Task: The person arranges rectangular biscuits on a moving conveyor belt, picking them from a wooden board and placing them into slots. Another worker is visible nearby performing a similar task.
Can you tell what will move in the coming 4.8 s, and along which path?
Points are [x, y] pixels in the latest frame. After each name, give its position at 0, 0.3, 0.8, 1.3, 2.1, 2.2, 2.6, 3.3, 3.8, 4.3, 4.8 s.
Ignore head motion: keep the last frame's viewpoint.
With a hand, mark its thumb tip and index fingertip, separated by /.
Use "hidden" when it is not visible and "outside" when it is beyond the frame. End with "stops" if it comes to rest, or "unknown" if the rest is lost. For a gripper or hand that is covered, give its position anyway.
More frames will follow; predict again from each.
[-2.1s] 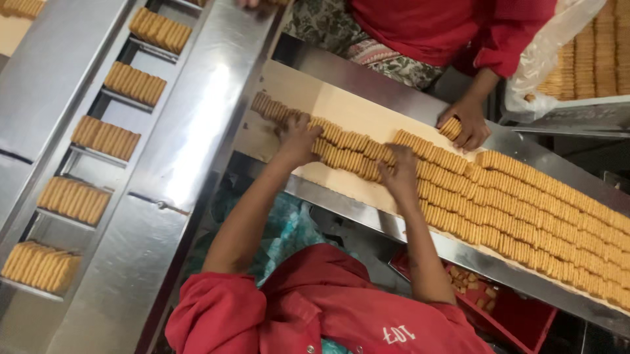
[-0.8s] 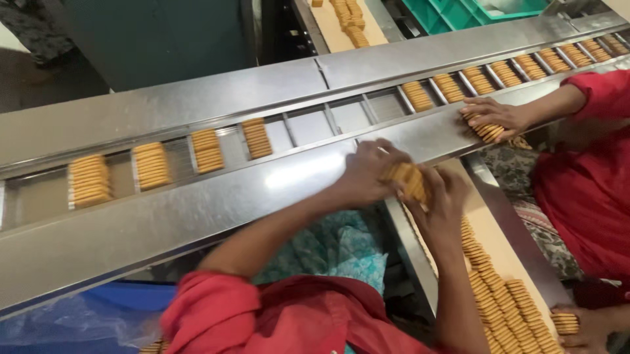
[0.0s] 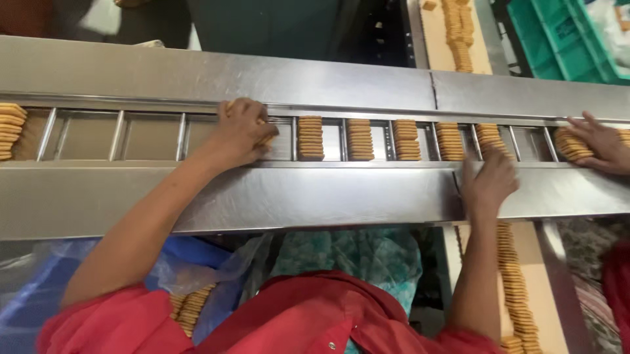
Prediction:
stack of rectangular biscuits: [251, 123] [273, 141] [355, 138] hidden hidden hidden hidden hidden hidden hidden hidden
stack of rectangular biscuits: hidden hidden hidden outside outside outside outside [379, 219] [231, 133] hidden hidden
stack of rectangular biscuits: hidden hidden hidden outside outside outside outside [411, 245] [302, 123] hidden hidden
left hand: [262, 154]/[269, 137] [284, 158]/[280, 151] [366, 227]/[376, 200] [480, 322]/[499, 318] outside outside outside [376, 231]/[384, 204] [251, 158]/[255, 138] [329, 142]/[337, 122] [474, 301]/[509, 294]
right hand: [457, 157]/[481, 142] [415, 170]/[421, 157] [418, 189]/[430, 169] [497, 333]/[536, 343] outside outside outside [397, 242]/[406, 218] [288, 148]/[289, 134] [435, 200]/[433, 187] outside

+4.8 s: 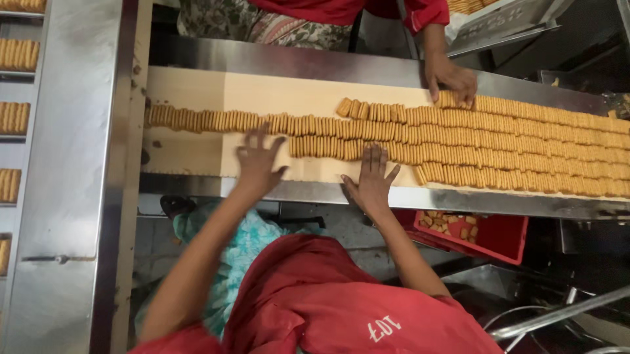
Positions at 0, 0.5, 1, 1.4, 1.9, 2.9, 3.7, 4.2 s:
stack of rectangular biscuits: [313, 147] [312, 157] [308, 160] outside outside hidden hidden hidden
stack of rectangular biscuits: [349, 149] [340, 155] [328, 160] [98, 194] [63, 148] hidden hidden hidden
stack of rectangular biscuits: [251, 122] [251, 122] [251, 122] [251, 122] [251, 122] [251, 122] [275, 150] [272, 174]
left hand: [283, 171]/[282, 137] [311, 172]/[306, 147] [319, 165]/[304, 140] [74, 294]/[41, 278] outside [253, 158]/[244, 142] [249, 167]/[244, 149] [281, 172]/[263, 149]
right hand: [342, 177]/[368, 148] [326, 176]/[334, 146] [313, 167]/[313, 138] [109, 215]/[81, 178] [37, 167]/[55, 123] [314, 179]/[325, 146] [300, 155]/[289, 127] [270, 175]/[265, 149]

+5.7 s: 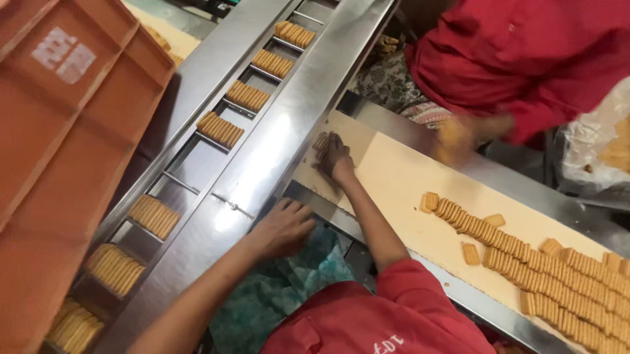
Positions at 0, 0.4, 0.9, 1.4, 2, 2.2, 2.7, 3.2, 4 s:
short stack of rectangular biscuits: [323, 148] [311, 148] [363, 140] [123, 278] [163, 210] [195, 169] [234, 121] hidden hidden
left hand: [306, 235]/[303, 228] [309, 245]/[307, 238] [329, 270]/[331, 262] [319, 313]/[334, 289] [306, 248]/[308, 244] [252, 185]/[244, 171] [230, 133]/[216, 107] [394, 184]/[401, 155] [498, 292]/[519, 262]
right hand: [319, 164]/[331, 132] [301, 146]/[311, 129] [339, 151]/[342, 134] [135, 312]/[122, 302] [258, 218]/[249, 215] [368, 229]/[361, 226] [403, 265]/[402, 259] [392, 260]/[408, 231] [525, 303]/[576, 310]

